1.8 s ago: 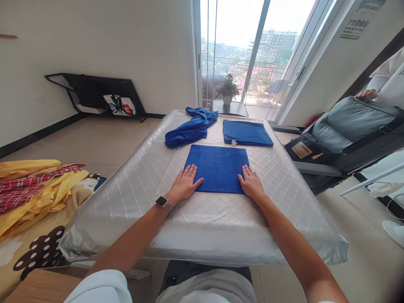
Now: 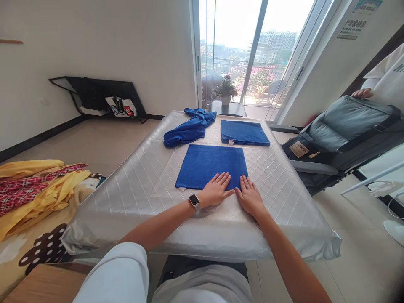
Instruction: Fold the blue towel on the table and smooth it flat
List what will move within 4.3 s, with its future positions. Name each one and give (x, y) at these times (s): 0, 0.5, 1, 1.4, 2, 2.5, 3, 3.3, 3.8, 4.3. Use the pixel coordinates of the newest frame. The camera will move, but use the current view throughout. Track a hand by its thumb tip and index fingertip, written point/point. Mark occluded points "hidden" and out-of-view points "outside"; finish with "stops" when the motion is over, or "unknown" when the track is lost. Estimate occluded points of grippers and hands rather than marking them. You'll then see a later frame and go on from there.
left hand: (234, 191)/(232, 177) (193, 188)/(188, 175) (189, 187)/(188, 175) (190, 188)/(187, 175) (221, 186)/(223, 174) (234, 169)/(230, 160) (198, 163)/(191, 156) stops
right hand: (237, 189)/(240, 178) (237, 188)/(241, 178) (237, 187)/(241, 176) (234, 165)/(239, 159) (235, 167)/(239, 160) (235, 167)/(239, 160) (235, 166)/(240, 160) (236, 167)/(240, 160) (234, 153)/(238, 148) (234, 154)/(238, 149)

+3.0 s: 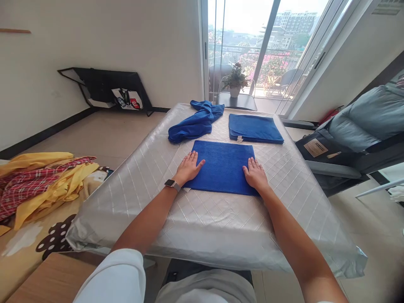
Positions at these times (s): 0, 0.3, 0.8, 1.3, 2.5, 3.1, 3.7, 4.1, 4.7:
left hand: (204, 161)/(197, 153) (204, 161)/(197, 152) (205, 162)/(198, 153) (204, 160)/(195, 151) (185, 165)/(190, 147) (186, 166)/(193, 146) (186, 168)/(194, 148) (191, 167)/(196, 148) (197, 169)/(202, 155)
right hand: (244, 166)/(249, 159) (245, 167)/(249, 159) (243, 151)/(247, 146) stops

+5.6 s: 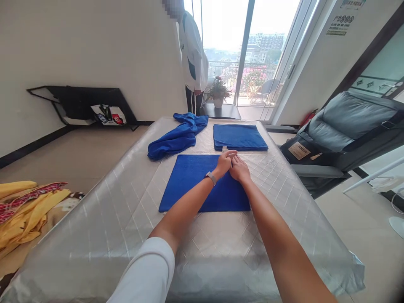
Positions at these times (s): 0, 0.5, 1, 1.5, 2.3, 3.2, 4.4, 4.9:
left hand: (232, 159)/(238, 153) (229, 164)/(227, 157) (197, 159)/(193, 154) (191, 158)/(186, 154) (233, 165)/(229, 159) (188, 160)/(182, 155) (221, 176)/(216, 167) (183, 182)/(175, 172)
right hand: (230, 163)/(232, 156) (230, 163)/(232, 156) (230, 162)/(233, 156) (229, 162)/(233, 155) (230, 163)/(233, 156) (230, 164)/(231, 154) (228, 174)/(233, 165) (229, 174)/(233, 165)

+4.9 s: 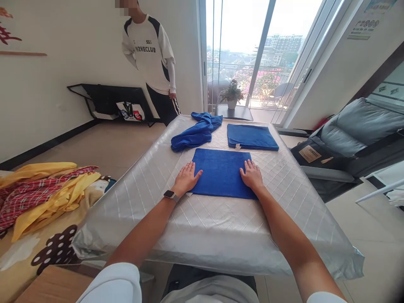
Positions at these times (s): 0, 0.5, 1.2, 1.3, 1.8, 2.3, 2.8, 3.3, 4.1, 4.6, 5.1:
folded blue towel: (223, 173) (223, 173) (223, 173) (223, 173) (223, 173) (223, 173) (223, 173) (223, 173) (221, 169) (227, 183) (252, 207)
left hand: (201, 171)/(194, 163) (202, 172)/(198, 163) (211, 203)/(213, 187) (209, 205)/(212, 190) (238, 149)/(238, 149) (242, 146)/(237, 140) (228, 152)/(224, 146) (190, 203)/(194, 193) (195, 191)/(194, 189) (177, 202)/(183, 195) (170, 197)/(183, 187)
right hand: (241, 168)/(245, 161) (241, 196)/(245, 184) (244, 200)/(245, 187) (245, 201)/(245, 189) (267, 154)/(264, 152) (268, 147)/(270, 144) (269, 153)/(269, 148) (261, 203)/(255, 201) (262, 181)/(257, 180) (290, 198)/(278, 191) (350, 213)/(357, 203)

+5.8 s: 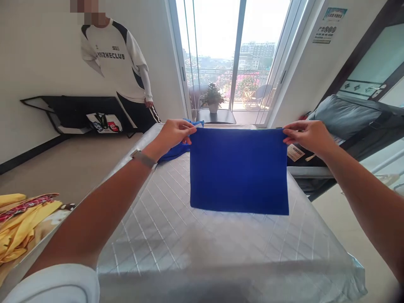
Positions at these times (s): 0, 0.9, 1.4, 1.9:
folded blue towel: (239, 170) (234, 140) stops
left hand: (199, 127)/(195, 130) (213, 148)/(213, 150) (212, 152)/(214, 151) (209, 152)/(208, 149)
right hand: (282, 130)/(283, 129) (263, 148)/(260, 146) (259, 148)/(256, 146) (248, 150)/(246, 146)

